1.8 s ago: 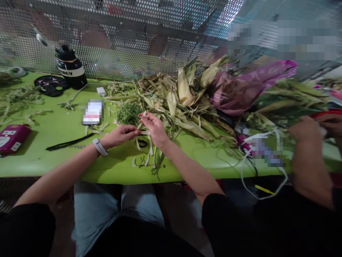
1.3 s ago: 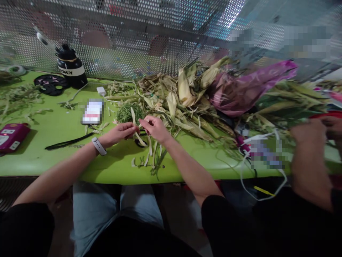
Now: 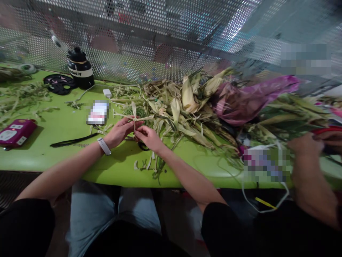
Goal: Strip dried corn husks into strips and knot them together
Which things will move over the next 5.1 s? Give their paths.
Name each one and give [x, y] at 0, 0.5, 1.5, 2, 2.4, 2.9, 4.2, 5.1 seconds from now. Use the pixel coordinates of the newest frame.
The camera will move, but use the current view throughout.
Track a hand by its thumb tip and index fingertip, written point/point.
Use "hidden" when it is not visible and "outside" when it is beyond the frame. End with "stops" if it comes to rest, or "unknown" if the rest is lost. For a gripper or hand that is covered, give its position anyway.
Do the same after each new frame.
left hand: [135, 122]/[136, 119] [133, 125]/[135, 122] [134, 120]/[134, 114] [136, 121]/[134, 119] [136, 129]/[141, 124] [140, 128]/[138, 122] [137, 124]/[135, 120] unknown
right hand: [133, 133]/[135, 134] [145, 122]/[143, 128] [141, 125]/[137, 129] [140, 127]/[140, 130] [141, 125]/[144, 128] [141, 125]/[144, 125] [142, 123]/[145, 120] [138, 132]/[135, 132]

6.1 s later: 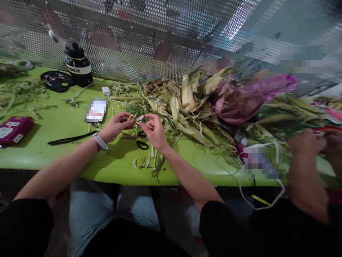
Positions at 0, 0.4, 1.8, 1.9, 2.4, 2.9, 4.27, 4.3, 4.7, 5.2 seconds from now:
pale corn husk strips: [135, 121] [137, 125] [137, 123] [138, 123] [138, 123] [139, 124] [142, 127] [142, 128] [142, 131] [143, 134]
left hand: [137, 123]/[134, 120] [138, 126]/[135, 122] [138, 125]/[136, 124] [139, 125]/[136, 123] [139, 126]/[134, 123] [139, 127]/[135, 124] [140, 132]/[139, 127] [141, 132]/[139, 128] [142, 136]/[142, 134] [145, 138]/[143, 138]
right hand: [141, 123]/[144, 119] [141, 126]/[140, 126] [140, 126]/[139, 125] [141, 125]/[140, 124] [140, 125]/[140, 126] [139, 124]/[144, 122] [144, 118]/[146, 124] [143, 119]/[146, 125] [141, 123]/[143, 122] [144, 119]/[147, 120]

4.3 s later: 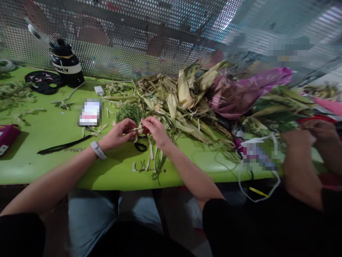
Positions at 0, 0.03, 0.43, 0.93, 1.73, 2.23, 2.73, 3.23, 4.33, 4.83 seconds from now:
pale corn husk strips: [139, 129] [139, 130] [139, 134] [141, 137] [136, 129] [131, 122] [128, 118] [131, 121] [137, 128] [138, 136]
left hand: [138, 134]/[136, 130] [138, 135]/[136, 130] [139, 138]/[139, 136] [142, 141]/[141, 141] [141, 135]/[138, 135] [135, 126]/[135, 123] [131, 122]/[129, 119] [135, 124]/[134, 123] [138, 129]/[138, 133] [143, 137]/[144, 138]
right hand: [140, 120]/[143, 125] [139, 121]/[143, 126] [137, 125]/[140, 123] [140, 121]/[144, 121] [140, 121]/[147, 130] [132, 130]/[134, 135] [137, 128]/[141, 131] [129, 132]/[128, 132] [140, 120]/[143, 131] [140, 124]/[138, 124]

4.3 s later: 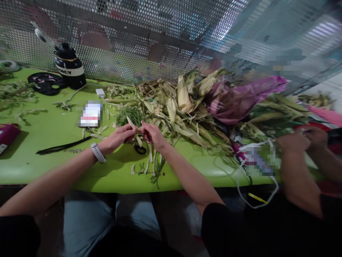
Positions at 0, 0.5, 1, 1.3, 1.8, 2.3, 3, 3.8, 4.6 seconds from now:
pale corn husk strips: [137, 131] [138, 138] [140, 142] [137, 132] [136, 131] [135, 131] [133, 124] [134, 124] [132, 127]
left hand: [138, 131]/[138, 136] [142, 139]/[143, 141] [145, 141]/[141, 148] [141, 131]/[137, 137] [139, 131]/[136, 134] [138, 133]/[136, 135] [134, 125]/[134, 122] stops
right hand: [140, 122]/[143, 134] [140, 126]/[138, 127] [141, 123]/[140, 126] [140, 124]/[146, 135] [139, 126]/[143, 134] [139, 127]/[145, 134] [142, 128]/[144, 132] [130, 135]/[135, 135] [130, 141]/[132, 140]

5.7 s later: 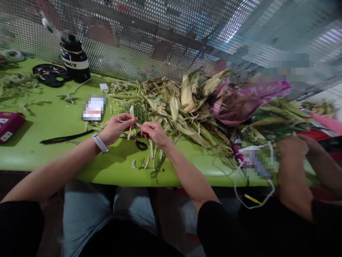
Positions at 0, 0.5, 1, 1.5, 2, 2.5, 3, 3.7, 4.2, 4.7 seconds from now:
pale corn husk strips: [133, 123] [143, 133] [141, 137] [141, 140] [142, 133] [138, 125] [139, 122] stops
left hand: [138, 120]/[135, 122] [145, 137]/[143, 137] [146, 141]/[143, 142] [148, 140]/[141, 146] [145, 134]/[141, 138] [139, 122]/[140, 124] [138, 123]/[138, 125] [140, 126]/[138, 128] [141, 126]/[137, 126] [139, 126]/[137, 121]
right hand: [139, 126]/[143, 136] [142, 123]/[148, 133] [139, 126]/[138, 124] [143, 120]/[141, 125] [144, 122]/[147, 128] [149, 116]/[147, 128] [146, 118]/[147, 126] [144, 122]/[145, 127] [141, 125]/[143, 129] [143, 125]/[140, 124]

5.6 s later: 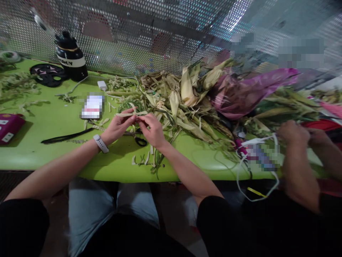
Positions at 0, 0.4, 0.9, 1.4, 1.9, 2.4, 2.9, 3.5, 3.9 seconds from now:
left hand: [138, 119]/[140, 112] [134, 115]/[134, 109] [137, 120]/[138, 117] [137, 122]/[137, 119] [132, 114]/[129, 109] [137, 122]/[137, 119] [138, 119]/[138, 119] [136, 117]/[135, 112] [134, 115]/[132, 111]

